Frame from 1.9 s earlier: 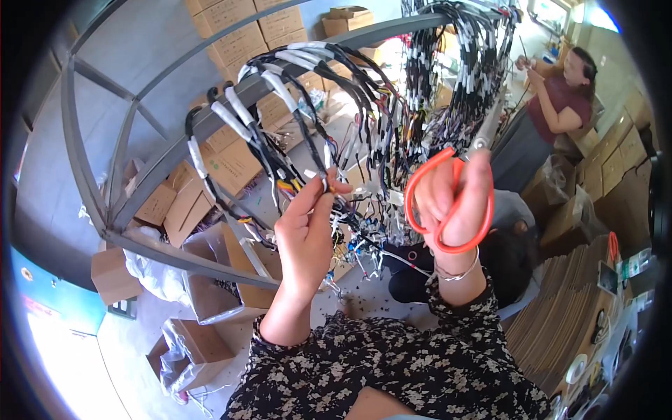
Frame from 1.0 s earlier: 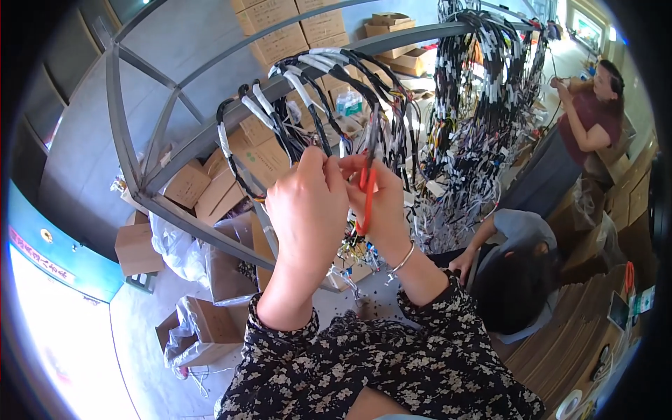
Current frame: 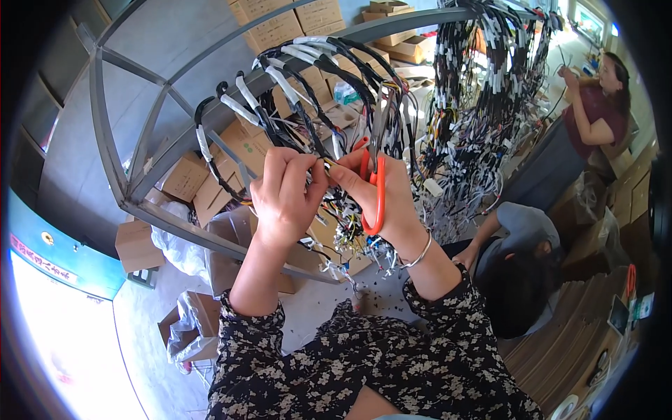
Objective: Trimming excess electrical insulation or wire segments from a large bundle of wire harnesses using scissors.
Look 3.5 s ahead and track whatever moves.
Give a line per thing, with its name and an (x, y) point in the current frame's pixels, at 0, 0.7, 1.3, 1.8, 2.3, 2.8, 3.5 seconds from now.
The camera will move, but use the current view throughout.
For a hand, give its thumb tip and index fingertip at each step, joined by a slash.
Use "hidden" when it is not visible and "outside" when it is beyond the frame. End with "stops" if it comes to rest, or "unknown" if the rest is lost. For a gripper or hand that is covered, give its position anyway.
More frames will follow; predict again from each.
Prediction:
orange-handled scissors: (375, 163) (389, 160) (388, 158) (388, 165) (347, 109) (359, 108) (363, 110)
black taped wire harness: (326, 165) (341, 153) (339, 157) (338, 158) (327, 153) (331, 152) (332, 149)
left hand: (311, 161)/(309, 160) (328, 163)/(328, 156) (324, 162)/(320, 165) (321, 168)/(316, 154) (320, 167)/(318, 165) (322, 168)/(318, 151) (326, 154)/(327, 157)
right hand: (332, 171)/(337, 170) (347, 162)/(346, 166) (347, 164)/(346, 168) (345, 168)/(343, 165) (308, 132)/(320, 132) (316, 129)/(330, 136) (316, 132)/(326, 132)

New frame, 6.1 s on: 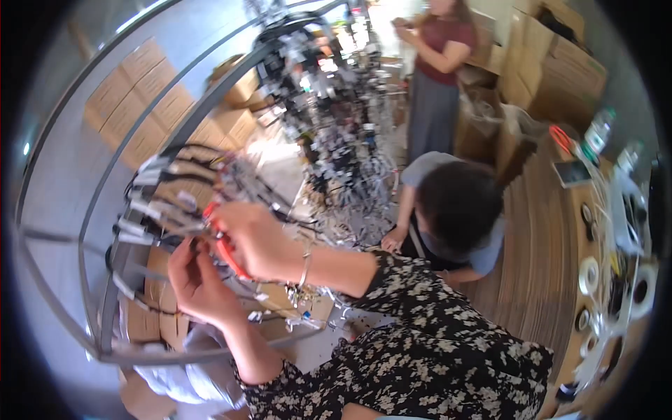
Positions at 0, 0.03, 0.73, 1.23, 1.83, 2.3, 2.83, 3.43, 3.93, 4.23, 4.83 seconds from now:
orange-handled scissors: (212, 233) (213, 233) (216, 238) (233, 224) (271, 208) (298, 244) (200, 201) (217, 197) (233, 192) (304, 186) (293, 246)
black taped wire harness: (197, 239) (195, 237) (196, 241) (212, 233) (232, 225) (233, 222) (206, 228) (229, 238) (236, 232) (243, 211) (228, 241)
left hand: (199, 248)/(192, 240) (199, 246)/(192, 238) (200, 243)/(196, 238) (207, 244)/(198, 233) (223, 240)/(213, 231) (226, 240)/(207, 229) (208, 228)/(209, 224) (217, 250)/(221, 247) (295, 311)/(299, 295) (296, 322)/(295, 316) (298, 335)/(298, 318)
right hand: (222, 240)/(223, 232) (222, 239)/(223, 229) (227, 244)/(225, 224) (229, 237)/(231, 224) (240, 216)/(239, 215) (272, 257)/(270, 251) (193, 223)/(218, 217) (196, 227)/(207, 233) (209, 213)/(218, 218) (272, 204)/(266, 193) (269, 264)/(255, 239)

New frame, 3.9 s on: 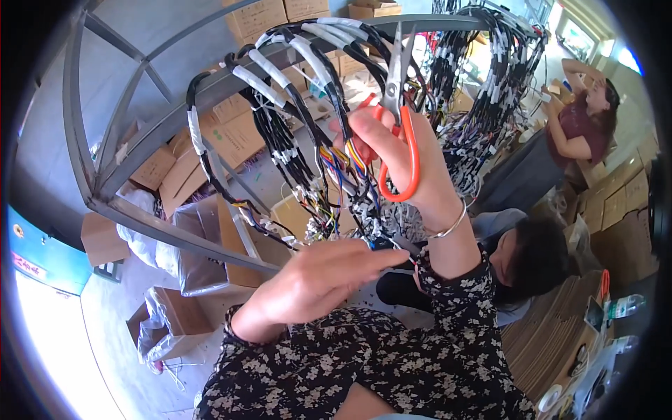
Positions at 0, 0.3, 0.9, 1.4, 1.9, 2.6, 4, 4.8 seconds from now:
orange-handled scissors: (395, 118) (447, 162) (398, 208) (387, 224) (399, 233) (428, 235) (401, 215) (409, 202)
black taped wire harness: (355, 155) (372, 140) (342, 158) (336, 159) (325, 157) (307, 154) stops
black taped wire harness: hidden (363, 139) (363, 139) (363, 139) (355, 141) (344, 143) (357, 155) (360, 158)
left hand: (368, 274)/(391, 264) (331, 274)/(333, 268) (314, 283)/(325, 267) (319, 220)/(325, 204) (399, 155)/(350, 104) (344, 153)/(343, 128) (363, 177)/(360, 129) (362, 176)/(361, 136)
right hand: (357, 119)/(351, 129) (413, 157)/(403, 140) (363, 209)/(367, 175) (354, 226)/(357, 181) (371, 229)/(365, 213) (397, 251)/(411, 250) (364, 225)/(399, 231) (378, 223)/(413, 207)

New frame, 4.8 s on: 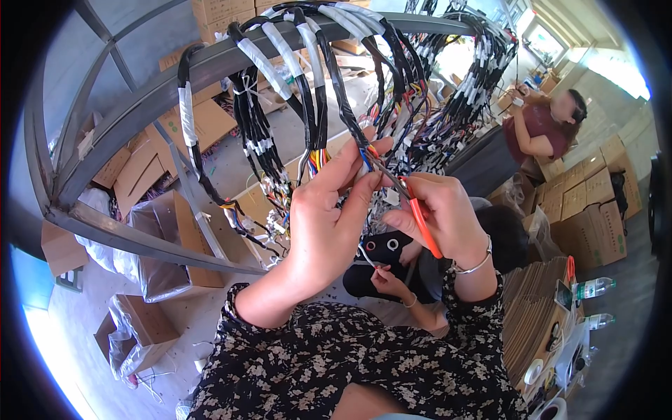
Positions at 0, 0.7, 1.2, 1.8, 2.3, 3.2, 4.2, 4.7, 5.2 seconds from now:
orange-handled scissors: (410, 199) (408, 202) (402, 205) (430, 156) (395, 161) (402, 150) (408, 148) (406, 153) (416, 173)
black taped wire harness: (369, 155) (364, 157) (360, 156) (357, 158) (358, 148) (357, 143) (354, 145) (356, 150) (348, 147)
left hand: (369, 174)/(367, 132) (364, 175)/(366, 137) (358, 176)/(358, 133) (359, 175)/(350, 144) (361, 147)/(345, 149) (335, 138)/(332, 138) (333, 138)/(331, 140) (328, 133)/(325, 131) (362, 154)/(349, 154)
right hand: (381, 222)/(410, 204) (374, 220)/(406, 207) (380, 220)/(401, 226) (407, 149)/(388, 143) (349, 169)/(363, 140) (356, 157)/(357, 144) (367, 154)/(361, 147) (369, 162)/(362, 152) (382, 181)/(376, 164)

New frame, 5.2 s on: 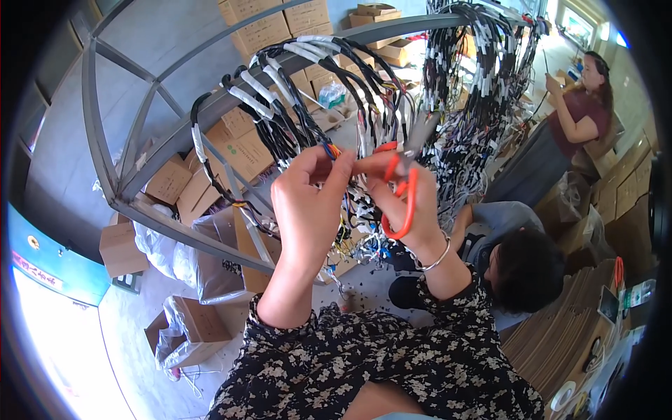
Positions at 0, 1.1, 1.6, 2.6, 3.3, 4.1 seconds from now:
orange-handled scissors: (403, 168) (357, 168) (396, 128) (360, 146) (378, 217) (376, 220)
left hand: (344, 156)/(338, 158) (340, 177)/(333, 170) (340, 181)/(337, 175) (343, 183)/(337, 171) (326, 165)/(339, 154) (324, 170)/(339, 146)
right hand: (370, 179)/(361, 164) (345, 164)/(327, 148) (348, 142)/(341, 128) (341, 160)/(318, 129) (343, 249)/(384, 241) (339, 254)/(382, 243)

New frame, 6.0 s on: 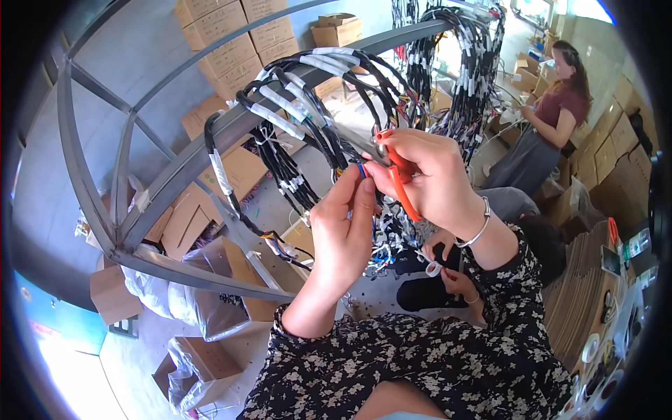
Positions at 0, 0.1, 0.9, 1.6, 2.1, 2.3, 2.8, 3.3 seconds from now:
orange-handled scissors: (385, 160) (382, 161) (401, 125) (414, 144) (422, 134) (421, 136) (417, 156) (405, 152)
black taped wire harness: (362, 170) (366, 169) (369, 167) (377, 147) (391, 144) (391, 150) (379, 159) (368, 139)
left hand: (368, 182)/(370, 171) (368, 180)/(373, 182) (366, 180)/(376, 171) (370, 156)/(365, 141) (377, 149)/(382, 158) (378, 158)/(371, 166) (354, 177)/(350, 170) (367, 180)/(362, 168)
right hand: (375, 170)/(383, 150) (375, 168)/(385, 151) (377, 143)/(374, 150) (386, 157)/(380, 161) (399, 140)/(389, 152) (392, 146)/(386, 149) (386, 168)/(383, 162) (383, 168)/(380, 154)

